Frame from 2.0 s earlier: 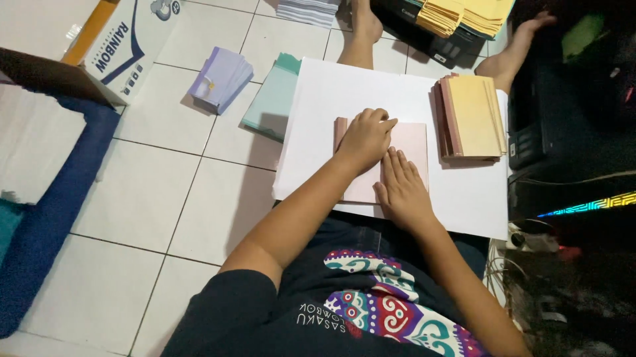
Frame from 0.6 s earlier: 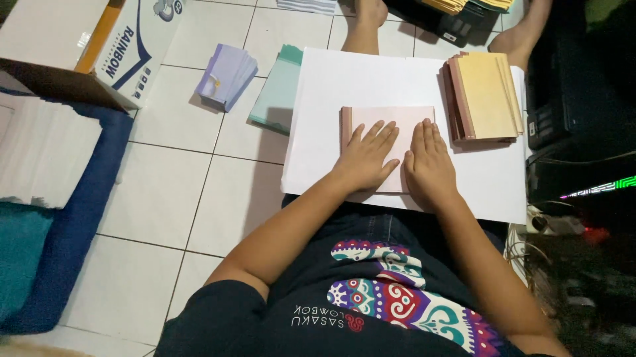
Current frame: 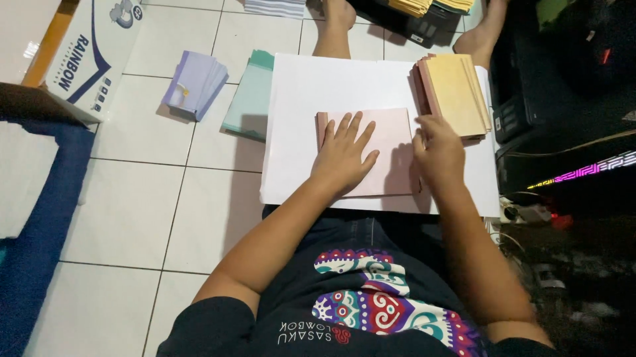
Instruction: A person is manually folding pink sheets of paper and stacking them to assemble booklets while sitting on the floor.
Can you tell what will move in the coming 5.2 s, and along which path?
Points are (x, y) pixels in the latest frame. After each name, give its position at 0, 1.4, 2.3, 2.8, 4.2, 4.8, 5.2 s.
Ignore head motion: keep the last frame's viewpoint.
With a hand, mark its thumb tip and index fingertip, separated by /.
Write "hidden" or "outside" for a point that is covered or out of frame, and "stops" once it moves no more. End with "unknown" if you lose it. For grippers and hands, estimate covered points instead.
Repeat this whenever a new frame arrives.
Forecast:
pink and yellow folded sheet: (456, 95) (385, 131) (372, 148) (368, 151) (368, 162) stops
left hand: (378, 152)/(371, 125) (320, 145)/(314, 125) (343, 169)/(328, 133) (340, 168)/(328, 139) (373, 131)/(378, 110) (369, 128)/(371, 112) (372, 129)/(372, 116)
right hand: (415, 134)/(411, 122) (421, 163)/(431, 148) (410, 171)/(426, 144) (408, 171)/(421, 147) (374, 175)/(373, 146) (376, 175)/(395, 148) (366, 182)/(383, 151)

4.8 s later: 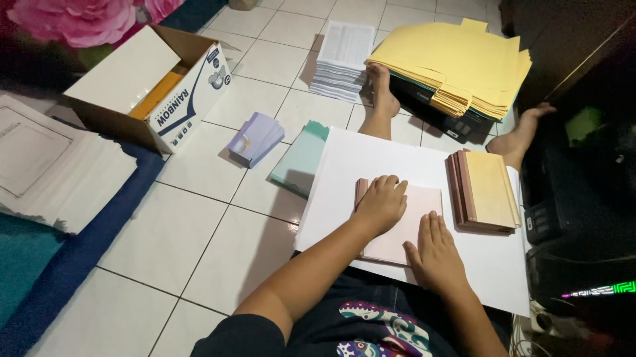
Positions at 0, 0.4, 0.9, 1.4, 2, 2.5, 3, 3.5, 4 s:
pink and yellow folded sheet: (489, 188) (489, 188) (489, 188) (489, 188) (489, 188) (483, 181) (482, 192) (450, 193) (410, 211)
left hand: (402, 197)/(405, 183) (404, 199)/(405, 187) (408, 216)/(407, 194) (407, 216)/(403, 191) (406, 214)/(402, 191) (405, 213)/(400, 191) (402, 214)/(405, 195) (354, 202)/(360, 191) (362, 206)/(361, 193)
right hand: (403, 241)/(423, 220) (392, 246)/(411, 221) (413, 222)/(425, 205) (411, 232)/(424, 213) (413, 230)/(429, 213) (460, 202)/(495, 194) (524, 207)/(518, 201) (464, 228)/(460, 215) (438, 239)/(449, 224)

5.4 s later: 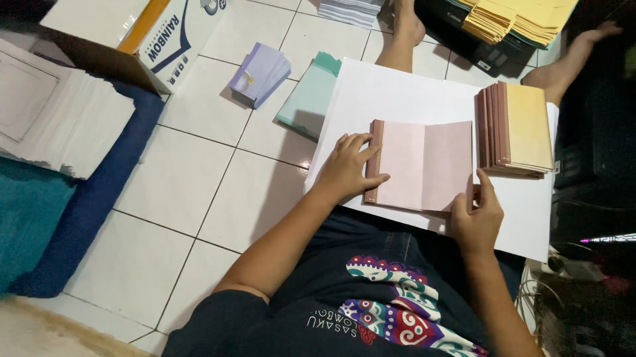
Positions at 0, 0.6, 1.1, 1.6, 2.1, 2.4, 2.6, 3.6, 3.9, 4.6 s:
pink and yellow folded sheet: (526, 126) (526, 126) (526, 126) (526, 126) (526, 126) (526, 126) (526, 126) (525, 123) (527, 121) (474, 146)
left hand: (387, 180)/(379, 148) (390, 166)/(389, 147) (424, 146)/(435, 129) (428, 146)/(434, 124) (427, 145)/(434, 123) (427, 176)/(430, 149) (426, 190)/(428, 160) (424, 179)/(422, 149) (422, 178)/(420, 149) (359, 154)/(365, 142)
right hand: (466, 197)/(479, 170) (417, 194)/(423, 167) (422, 176)/(432, 150) (430, 172)/(447, 153) (433, 179)/(449, 158) (433, 180)/(449, 158) (434, 181)/(448, 158) (513, 147)/(535, 135) (503, 150)/(545, 140) (510, 183)/(521, 170)

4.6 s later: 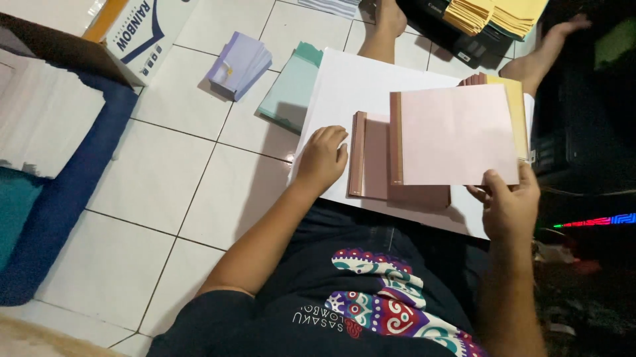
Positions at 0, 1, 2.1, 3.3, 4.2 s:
pink and yellow folded sheet: (454, 136) (405, 156) (409, 161) stops
left hand: (341, 146)/(347, 134) (368, 176)/(361, 140) (368, 180)/(360, 142) (406, 133)/(413, 123) (410, 132)/(413, 121)
right hand: (489, 172)/(499, 159) (431, 190)/(456, 158) (411, 185)/(413, 154) (399, 184)/(408, 157) (409, 148)/(431, 128)

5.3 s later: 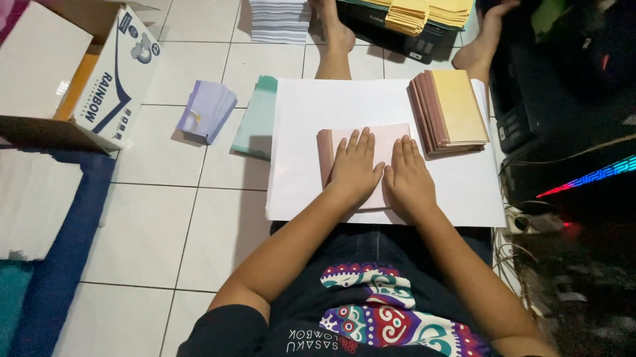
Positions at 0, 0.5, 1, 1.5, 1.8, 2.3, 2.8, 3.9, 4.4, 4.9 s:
pink and yellow folded sheet: (457, 107) (453, 105) (473, 102) (400, 142) (383, 159) (370, 163) (370, 165) (368, 173) stops
left hand: (383, 163)/(372, 137) (379, 164)/(371, 140) (377, 163)/(370, 139) (320, 151)/(325, 133) (334, 172)/(331, 153) (340, 179)/(331, 156) (340, 182)/(333, 158) (336, 179)/(332, 159) (338, 177)/(334, 160) (361, 141)/(373, 132)
right hand: (387, 167)/(398, 143) (439, 133)/(476, 109) (516, 107)/(509, 131) (437, 167)/(439, 167) (410, 193)/(414, 179) (403, 199)/(405, 195) (405, 198)/(406, 199) (420, 180)/(453, 151) (367, 182)/(365, 156) (367, 178)/(369, 152)

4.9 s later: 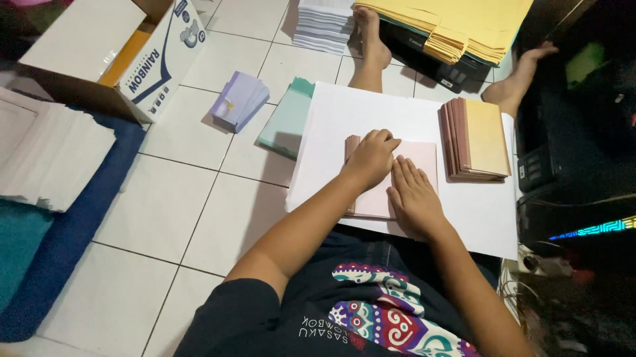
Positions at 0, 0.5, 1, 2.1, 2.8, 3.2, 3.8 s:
left hand: (386, 152)/(399, 146) (391, 151)/(400, 144) (392, 151)/(399, 143) (403, 148)/(386, 143) (398, 155)/(384, 148) (349, 199)/(329, 218) (345, 185)/(355, 187)
right hand: (387, 188)/(392, 164) (387, 204)/(393, 174) (386, 223)/(395, 183) (418, 198)/(442, 183) (414, 203)/(437, 188) (419, 201)/(436, 193) (421, 201)/(427, 204)

